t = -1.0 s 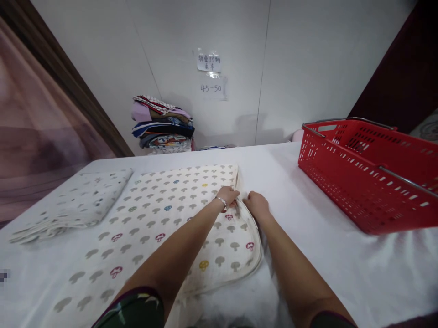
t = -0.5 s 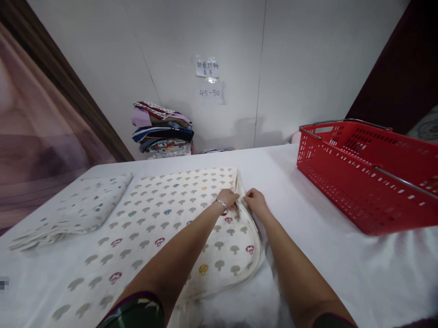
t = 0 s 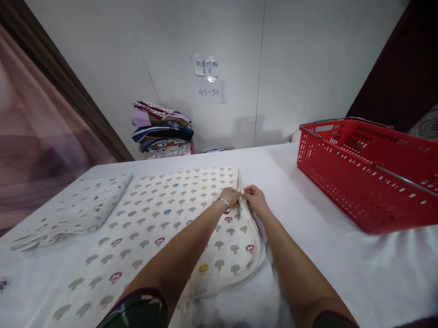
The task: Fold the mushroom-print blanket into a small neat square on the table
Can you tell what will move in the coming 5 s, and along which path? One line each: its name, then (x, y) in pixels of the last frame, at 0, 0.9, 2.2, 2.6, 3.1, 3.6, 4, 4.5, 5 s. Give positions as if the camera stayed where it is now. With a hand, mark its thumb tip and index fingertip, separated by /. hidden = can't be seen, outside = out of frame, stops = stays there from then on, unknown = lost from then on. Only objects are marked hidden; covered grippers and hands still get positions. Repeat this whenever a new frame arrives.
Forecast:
right hand: (244, 194)/(246, 192) (246, 197)/(246, 191) (248, 195)/(248, 184) (247, 196)/(246, 183) (244, 194)/(246, 182) (246, 196)/(249, 184) (245, 194)/(247, 182) stops

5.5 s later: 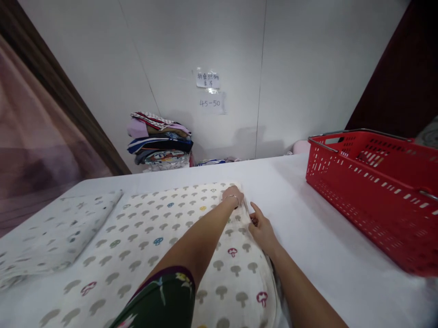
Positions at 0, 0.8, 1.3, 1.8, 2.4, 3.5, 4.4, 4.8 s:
left hand: (242, 195)/(237, 193) (235, 186)/(237, 182) (238, 179)/(239, 178) (236, 183)/(239, 178) (235, 186)/(238, 187) (234, 202)/(238, 202) (239, 204)/(244, 206) (246, 198)/(246, 200)

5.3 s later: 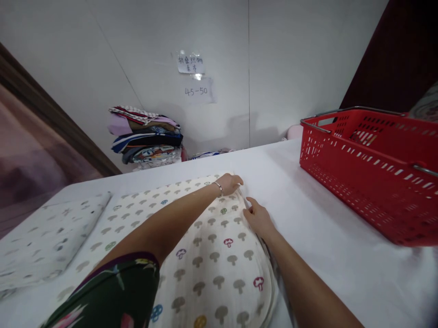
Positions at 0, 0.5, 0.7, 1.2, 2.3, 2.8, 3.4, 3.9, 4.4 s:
cream mushroom-print blanket: (164, 245) (167, 245) (166, 244) (165, 245) (164, 247) (164, 242) (157, 256) (152, 261) (156, 258)
left hand: (238, 186)/(242, 187) (228, 181)/(232, 179) (229, 179)/(231, 177) (227, 180)/(229, 174) (237, 190)/(234, 181) (233, 192)/(231, 186) (279, 314)/(263, 283) (273, 285)/(260, 285) (263, 254)/(257, 256)
right hand: (246, 210)/(246, 198) (247, 211)/(245, 199) (247, 211)/(245, 199) (247, 212)/(246, 198) (250, 214)/(246, 200) (250, 213)/(247, 200) (247, 213)/(250, 203) (257, 230)/(257, 225) (264, 246)/(261, 232)

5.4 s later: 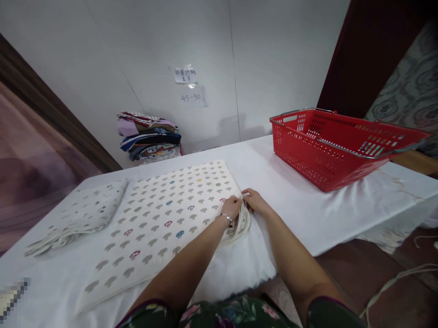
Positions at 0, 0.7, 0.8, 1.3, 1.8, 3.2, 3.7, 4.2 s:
cream mushroom-print blanket: (174, 208) (173, 207) (173, 207) (172, 208) (180, 210) (173, 207) (171, 207) (165, 212)
left hand: (241, 200)/(241, 205) (241, 204)/(241, 203) (242, 204)/(242, 204) (243, 210)/(242, 210) (141, 249)/(137, 241) (125, 241)/(122, 233) (143, 266)/(147, 247) (225, 246)/(225, 233)
right hand: (244, 199)/(241, 195) (246, 201)/(242, 193) (246, 200)/(241, 192) (245, 200)/(242, 191) (240, 203)/(242, 194) (238, 209)/(245, 194) (241, 216)/(248, 199) (242, 216)/(251, 204)

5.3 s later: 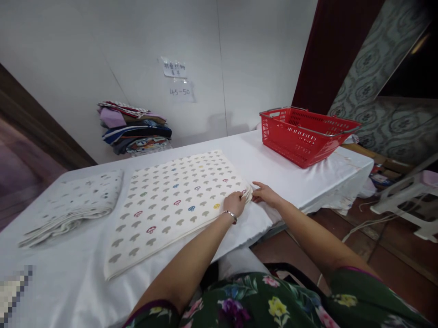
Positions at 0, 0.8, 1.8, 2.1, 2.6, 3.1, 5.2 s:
cream mushroom-print blanket: (179, 189) (178, 189) (179, 189) (179, 190) (181, 189) (184, 189) (186, 194)
left hand: (244, 197)/(244, 199) (246, 197)/(245, 202) (246, 200)/(248, 198) (238, 205)/(240, 203) (206, 226)/(212, 222) (199, 229)/(205, 224) (102, 287)/(103, 276)

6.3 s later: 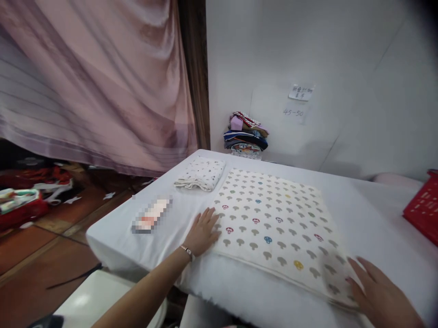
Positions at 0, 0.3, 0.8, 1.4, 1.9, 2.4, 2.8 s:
left hand: (217, 231)/(218, 218) (216, 232)/(217, 217) (223, 221)/(224, 206) (250, 184)/(247, 177) (245, 175)/(240, 170) stops

